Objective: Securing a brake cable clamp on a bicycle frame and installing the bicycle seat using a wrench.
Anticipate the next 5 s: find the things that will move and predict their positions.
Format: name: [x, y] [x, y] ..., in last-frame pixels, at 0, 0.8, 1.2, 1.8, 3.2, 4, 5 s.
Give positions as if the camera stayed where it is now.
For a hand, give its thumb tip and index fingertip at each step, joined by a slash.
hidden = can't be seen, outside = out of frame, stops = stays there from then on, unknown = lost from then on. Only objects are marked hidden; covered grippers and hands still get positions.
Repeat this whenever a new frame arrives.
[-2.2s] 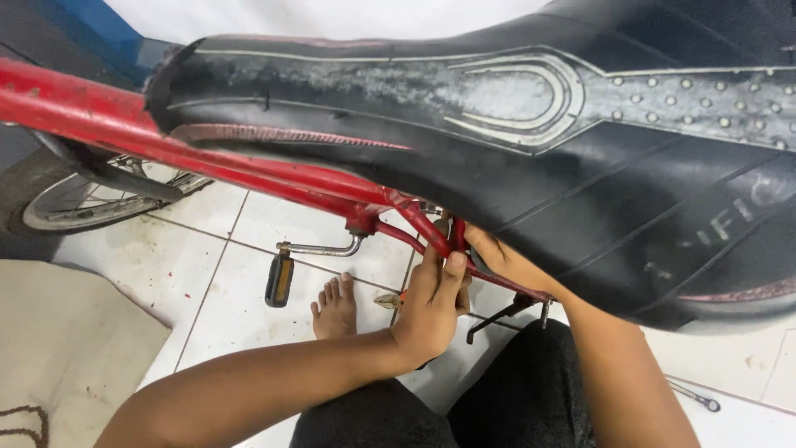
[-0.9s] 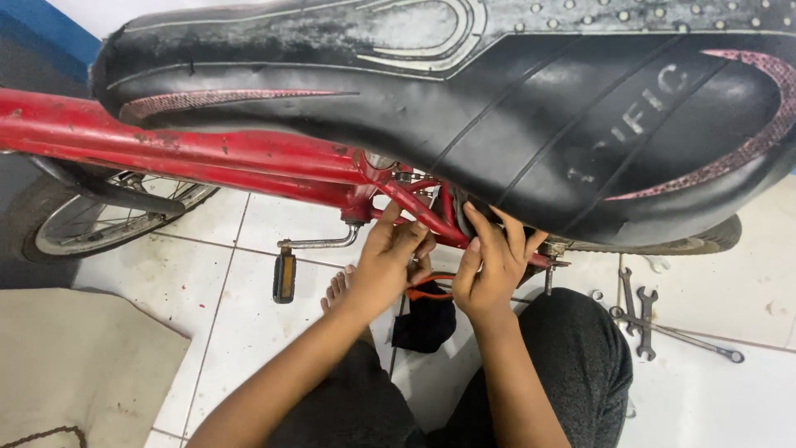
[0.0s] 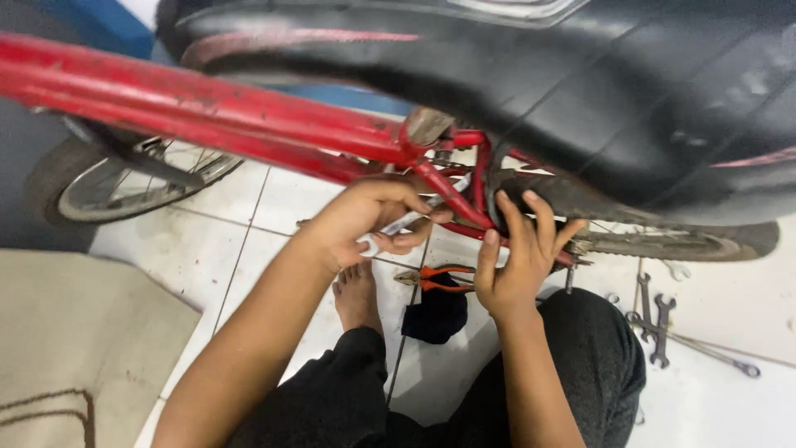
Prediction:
silver open-ended wrench: [412, 218] [410, 241] [407, 245] [406, 260] [452, 236] stops
left hand: [423, 208]/[418, 208] [459, 225]/[465, 231] [438, 233]/[433, 232] [443, 233]/[436, 230] [477, 240]/[488, 236] [490, 247]/[492, 224] [480, 238]/[483, 229]
right hand: [494, 228]/[499, 194] [496, 234]/[499, 195] [487, 237]/[501, 196] [493, 232]/[501, 198] [479, 239]/[499, 199] [481, 243]/[501, 194] [477, 236]/[496, 189]

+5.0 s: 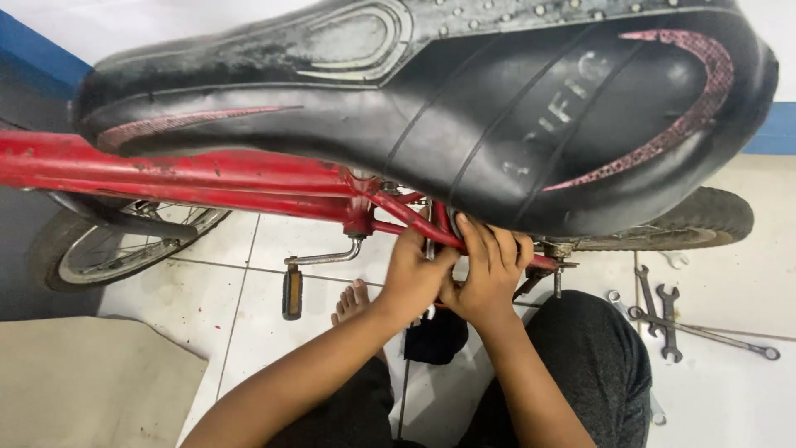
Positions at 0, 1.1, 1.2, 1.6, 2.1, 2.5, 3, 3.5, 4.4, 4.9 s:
silver open-ended wrench: [430, 253] [389, 253] [387, 252] [387, 250] [388, 251] [394, 247] [401, 264] [413, 253] [413, 248] [428, 250]
left hand: [457, 257]/[459, 248] [405, 240]/[421, 222] [402, 240]/[416, 223] [394, 239]/[405, 226] [401, 234]/[411, 221] [401, 238]/[409, 221] [412, 243]/[419, 228] [438, 254]/[438, 242] [442, 292]/[453, 240] [472, 270]/[471, 238]
right hand: [455, 256]/[463, 210] [455, 245]/[463, 213] [455, 245]/[462, 214] [453, 244]/[461, 214] [454, 242]/[463, 215] [454, 241]/[463, 213] [454, 238]/[464, 211] [446, 242]/[463, 212] [493, 248]/[519, 247] [490, 248]/[510, 247]

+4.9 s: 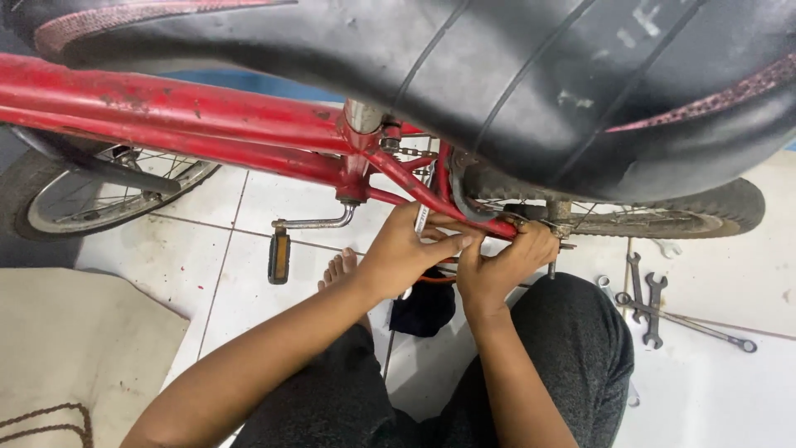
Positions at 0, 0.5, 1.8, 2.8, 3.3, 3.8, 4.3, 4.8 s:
silver open-ended wrench: [420, 224] [436, 223] hidden hidden hidden hidden hidden hidden
left hand: [465, 247]/[466, 214] [484, 236]/[461, 204] [393, 188]/[406, 205] [414, 201]/[417, 204] [414, 209]/[424, 217] [407, 203]/[425, 237] [422, 209]/[449, 228] [430, 216]/[447, 197]

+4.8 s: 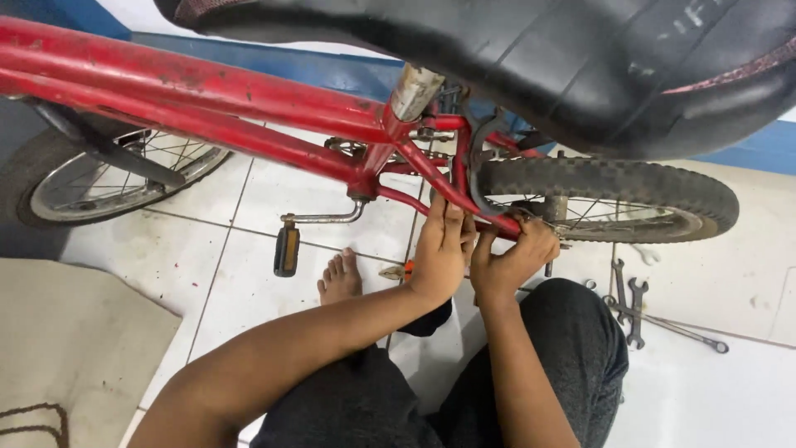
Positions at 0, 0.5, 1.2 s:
left hand: [451, 203]/[465, 187] [441, 191]/[451, 210] [438, 184]/[439, 185]
right hand: [496, 221]/[510, 216] [506, 219]/[523, 215] [512, 221]/[523, 216]

